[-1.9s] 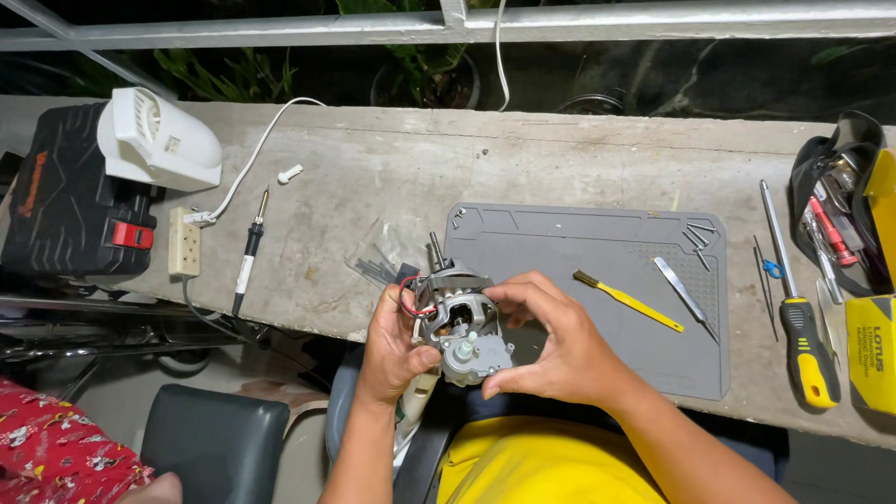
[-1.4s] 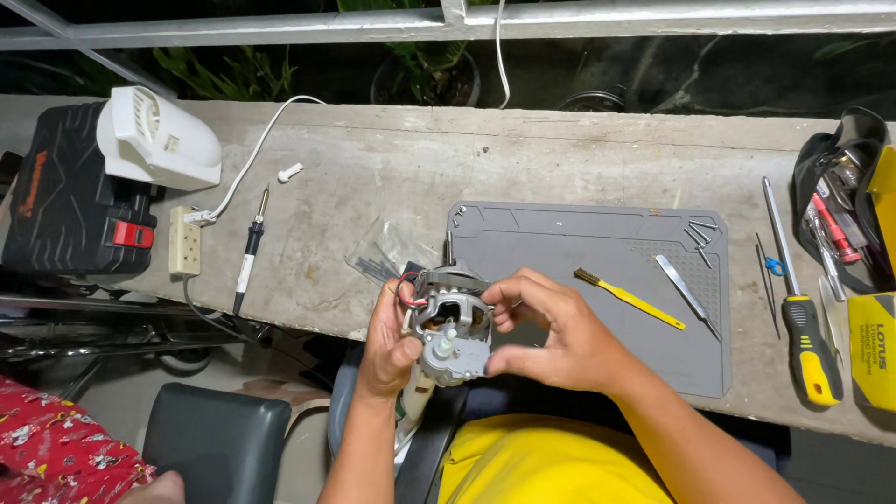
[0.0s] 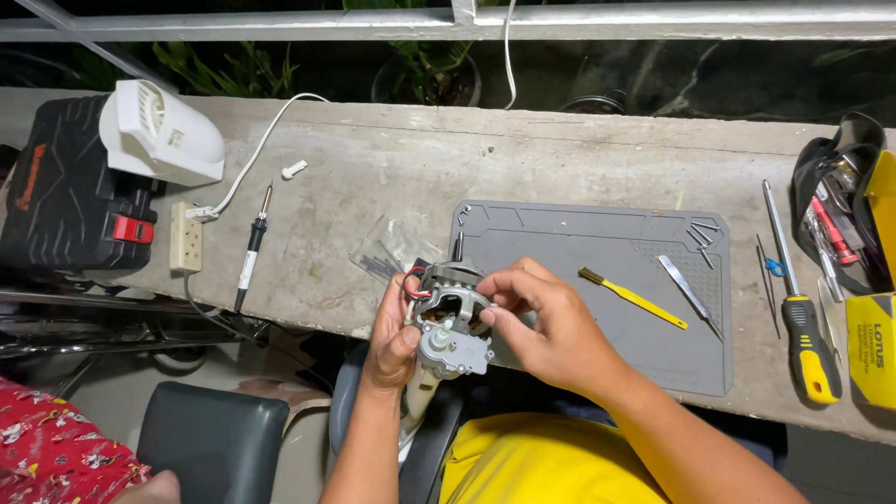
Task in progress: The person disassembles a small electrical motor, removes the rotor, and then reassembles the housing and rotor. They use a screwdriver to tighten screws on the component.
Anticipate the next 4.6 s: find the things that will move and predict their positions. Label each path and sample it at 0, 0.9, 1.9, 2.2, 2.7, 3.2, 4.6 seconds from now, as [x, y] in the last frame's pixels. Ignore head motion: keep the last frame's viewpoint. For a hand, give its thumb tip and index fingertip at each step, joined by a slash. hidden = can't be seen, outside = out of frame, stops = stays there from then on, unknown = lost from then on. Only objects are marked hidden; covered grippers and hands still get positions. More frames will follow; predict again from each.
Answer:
left hand: [415, 330]/[417, 291] [426, 334]/[421, 292] [412, 325]/[416, 287] [412, 323]/[418, 286] [425, 322]/[422, 287] [419, 319]/[419, 288] [407, 323]/[427, 253]
right hand: [487, 313]/[482, 292] [493, 315]/[493, 298] [482, 317]/[484, 299] [487, 309]/[486, 300] [490, 306]/[491, 294] [489, 292]/[485, 278] [482, 297]/[464, 282]

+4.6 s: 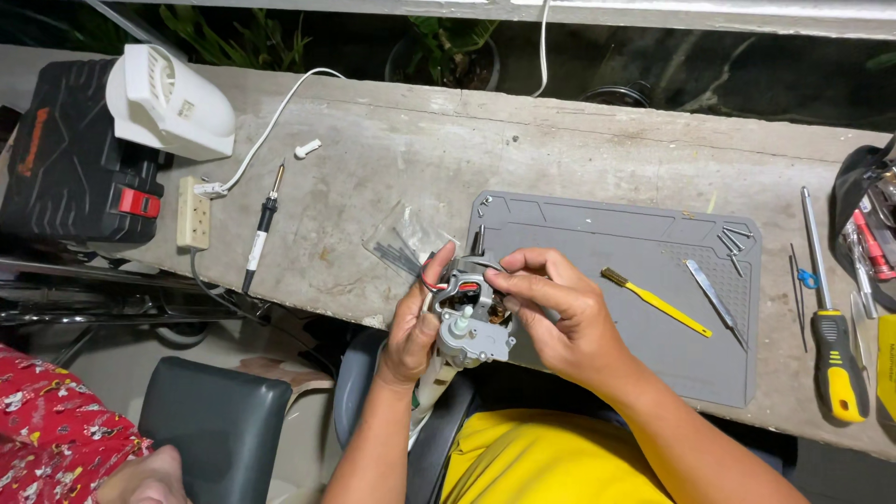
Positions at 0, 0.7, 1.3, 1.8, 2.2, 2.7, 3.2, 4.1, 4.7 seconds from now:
metal fan motor with gray gearbox: [473, 307] [470, 304] [455, 295] [439, 280] [437, 280] [446, 286] [468, 301] stops
left hand: [428, 319]/[448, 245] [429, 302]/[453, 246] [416, 286]/[459, 237] [411, 259]/[454, 220] [411, 255]/[450, 220] [411, 265]/[447, 231] [419, 300]/[451, 247] [430, 308]/[454, 241] [432, 309]/[457, 245]
right hand: [508, 297]/[491, 280] [506, 300]/[496, 267] [494, 320]/[504, 262] [467, 311]/[484, 269] [465, 310]/[485, 269] [470, 326]/[502, 251] [498, 306]/[496, 252] [513, 303]/[511, 262] [506, 294]/[507, 261]

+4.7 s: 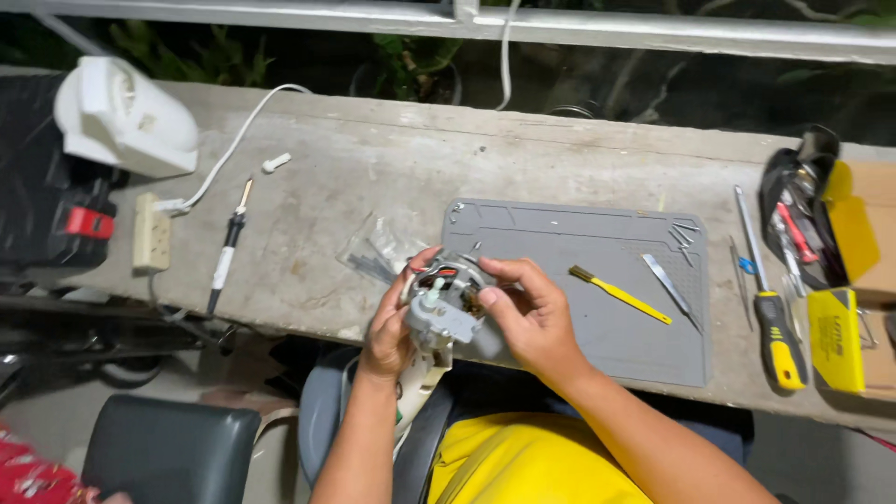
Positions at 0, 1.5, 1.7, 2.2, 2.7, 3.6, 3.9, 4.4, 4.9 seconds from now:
pointed metal tweezers: [795, 319] hidden hidden [562, 303] [513, 317] [506, 318] [492, 309] [516, 305] [524, 290]
right hand: [483, 290]/[482, 259] [827, 318]/[809, 319] [834, 310]/[818, 309] [553, 313]/[548, 301] [486, 310]/[504, 313] [487, 306]/[498, 322] [491, 306]/[497, 320] [502, 297]/[508, 310] [502, 287]/[509, 295]

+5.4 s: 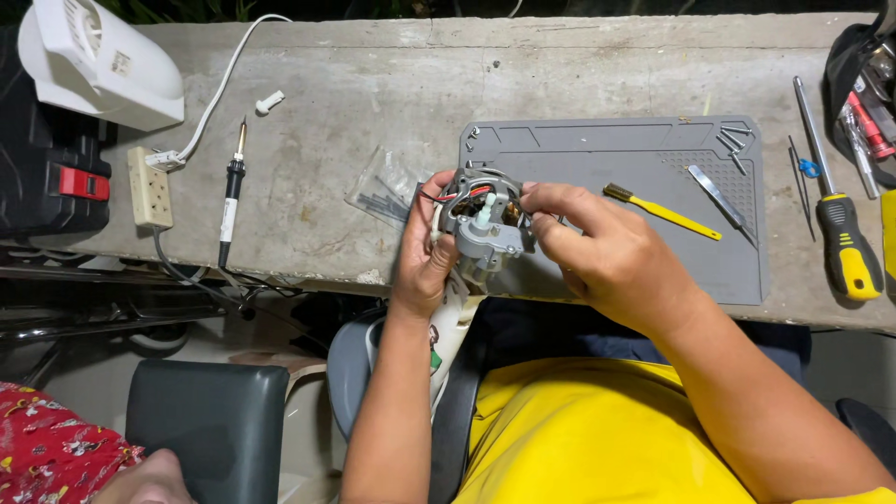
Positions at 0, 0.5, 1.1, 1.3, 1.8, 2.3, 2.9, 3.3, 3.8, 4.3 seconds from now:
pointed metal tweezers: [535, 202] [555, 209] [535, 221] [529, 222] [553, 217] [532, 208] [559, 221] [563, 235] hidden hidden
left hand: [448, 236]/[450, 170] [450, 240]/[451, 170] [443, 235]/[449, 168] [442, 237]/[448, 167] [450, 241]/[451, 169] [452, 238]/[457, 173] [452, 235]/[459, 174] [444, 234]/[449, 168] [442, 236]/[446, 168] [465, 244]/[455, 170]
right hand: [541, 217]/[540, 234] [541, 201]/[544, 214] [544, 226]/[542, 244] [533, 227]/[536, 246] [540, 205]/[546, 220] [554, 226]/[550, 224] [555, 219]/[557, 221] [553, 248]/[552, 199] [497, 268]/[505, 174] [520, 253]/[514, 171]

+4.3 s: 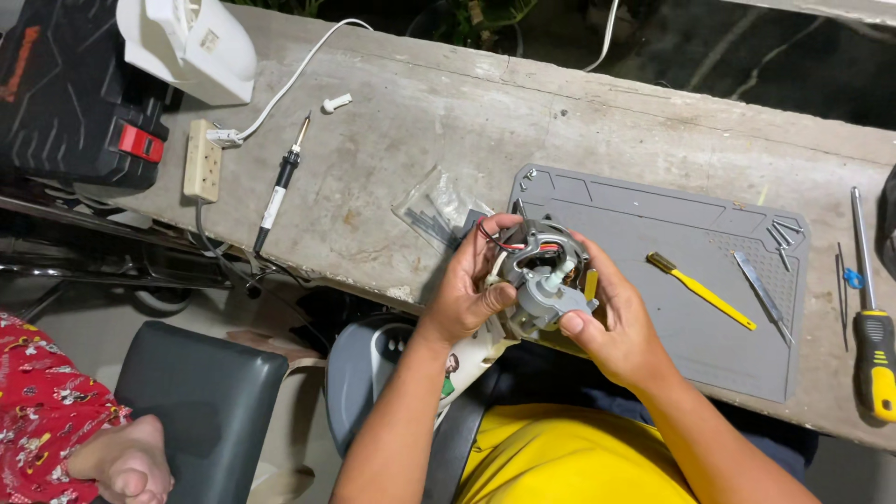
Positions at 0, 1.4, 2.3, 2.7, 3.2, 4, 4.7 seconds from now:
metal fan motor with gray gearbox: [542, 273] [534, 279] [542, 287] [546, 288] [539, 282] [546, 284] [550, 291]
black capacitor with red wires: [472, 224] [451, 245] [459, 247] [463, 249] [476, 237] [467, 241] [453, 254]
left hand: [519, 295]/[516, 216] [508, 333]/[496, 219] [567, 372]/[499, 231] [578, 367]/[502, 231] [562, 353]/[513, 232] [570, 345]/[508, 224] [573, 351]/[512, 230]
right hand: [567, 312]/[572, 228] [575, 329]/[575, 244] [583, 339]/[568, 231] [583, 338]/[571, 229] [637, 312]/[613, 265] [642, 308]/[641, 285] [660, 268]/[631, 261]

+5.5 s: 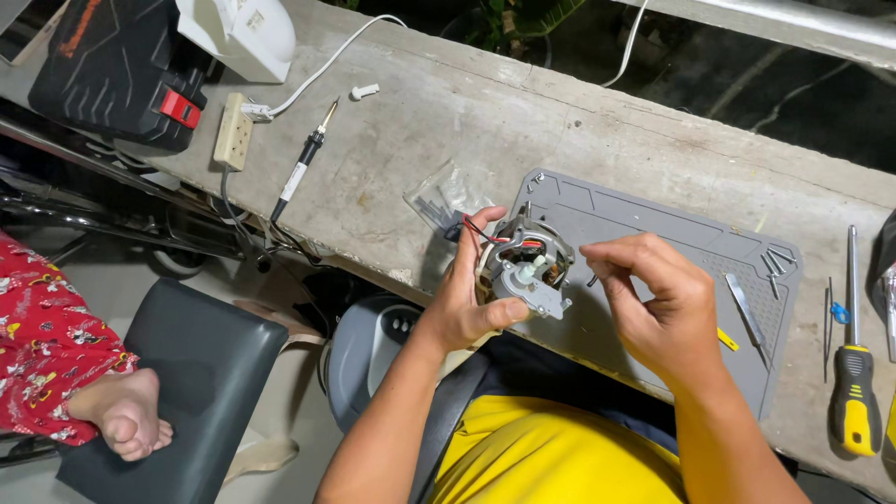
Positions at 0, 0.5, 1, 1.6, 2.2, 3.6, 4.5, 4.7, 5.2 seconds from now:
metal fan motor with gray gearbox: [528, 266] [526, 277] [522, 273] [520, 270] [526, 262] [519, 260] [522, 259] [520, 260] [515, 251]
black capacitor with red wires: [455, 227] [453, 229] [446, 208] [570, 232] [602, 297] [556, 318] [564, 308] [567, 311] [558, 294]
left hand: [521, 312]/[502, 213] [528, 314]/[498, 211] [524, 311]/[499, 208] [523, 320]/[515, 215] [510, 305]/[513, 212] [496, 290]/[508, 209] [499, 289]/[511, 208] [499, 287]/[509, 208] [487, 269]/[507, 203]
right hand: [599, 260]/[583, 255] [519, 230]/[507, 217] [491, 215]/[486, 167] [554, 245]/[583, 171] [574, 303]/[600, 270] [532, 336]/[552, 306] [558, 323]/[576, 286] [570, 322]/[567, 291] [558, 308]/[562, 276]

